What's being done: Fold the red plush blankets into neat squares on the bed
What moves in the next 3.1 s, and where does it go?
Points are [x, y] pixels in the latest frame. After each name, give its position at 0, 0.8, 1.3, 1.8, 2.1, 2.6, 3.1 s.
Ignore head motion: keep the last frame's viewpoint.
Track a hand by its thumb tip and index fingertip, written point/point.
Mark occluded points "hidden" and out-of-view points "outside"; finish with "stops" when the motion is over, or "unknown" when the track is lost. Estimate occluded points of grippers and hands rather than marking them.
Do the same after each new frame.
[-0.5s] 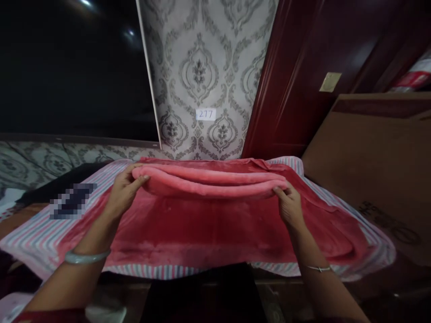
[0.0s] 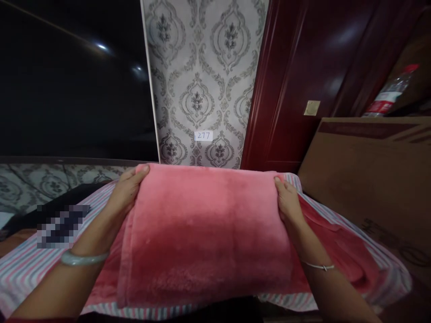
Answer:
left hand: [156, 167]/[152, 172] [147, 263]/[152, 255] [191, 237]/[192, 219] [204, 245]/[201, 226] [204, 245]/[200, 226] [223, 275]/[229, 249] [216, 260]/[222, 246]
right hand: [272, 176]/[268, 184] [268, 258]/[262, 249] [229, 241]/[222, 225] [215, 252]/[210, 235] [241, 248]/[238, 234] [226, 238]/[221, 224] [226, 239]/[221, 227]

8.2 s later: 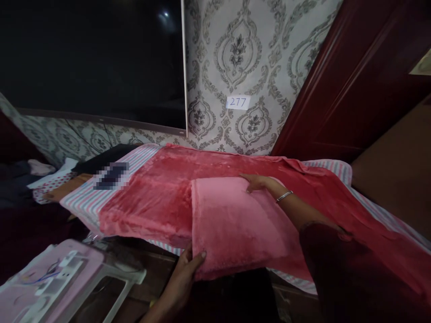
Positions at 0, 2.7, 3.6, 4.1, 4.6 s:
folded pink-red plush blanket: [236, 223] [242, 221] [235, 203] [253, 203] hidden
left hand: [206, 251]/[206, 238] [212, 197]/[205, 190] unknown
right hand: [249, 192]/[238, 181] [294, 223]/[284, 216] [276, 201]/[271, 196] [294, 207]/[282, 194] unknown

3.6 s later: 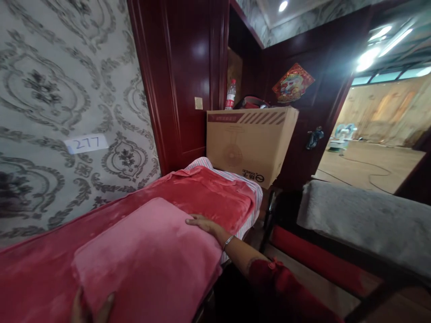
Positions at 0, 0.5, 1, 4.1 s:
folded pink-red plush blanket: [152, 265] [169, 248] [336, 196] [331, 207]
right hand: [185, 223]/[182, 219] [195, 219]/[185, 213] [358, 175]/[337, 161] [289, 253]/[280, 240]

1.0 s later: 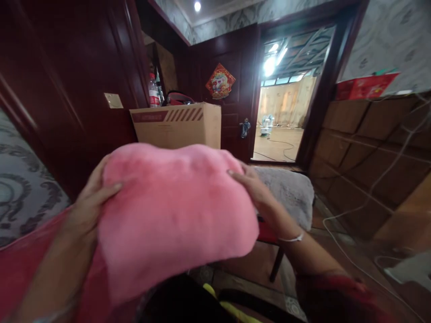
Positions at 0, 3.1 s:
folded pink-red plush blanket: [176, 211] [225, 201]
left hand: [125, 181]/[116, 155] outside
right hand: [227, 172]/[222, 159] [204, 256]/[202, 242]

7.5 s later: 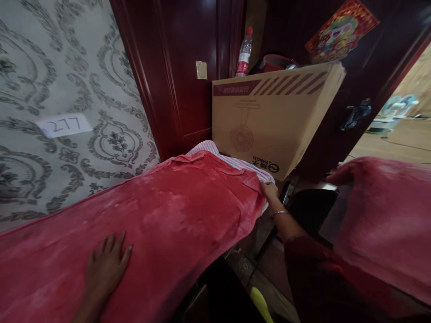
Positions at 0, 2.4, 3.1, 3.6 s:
large red plush blanket: [138, 238] [147, 230] [142, 233] [142, 233]
right hand: [260, 180]/[262, 184] [273, 180]/[273, 181] [216, 190]/[217, 182] [221, 179]/[220, 178]

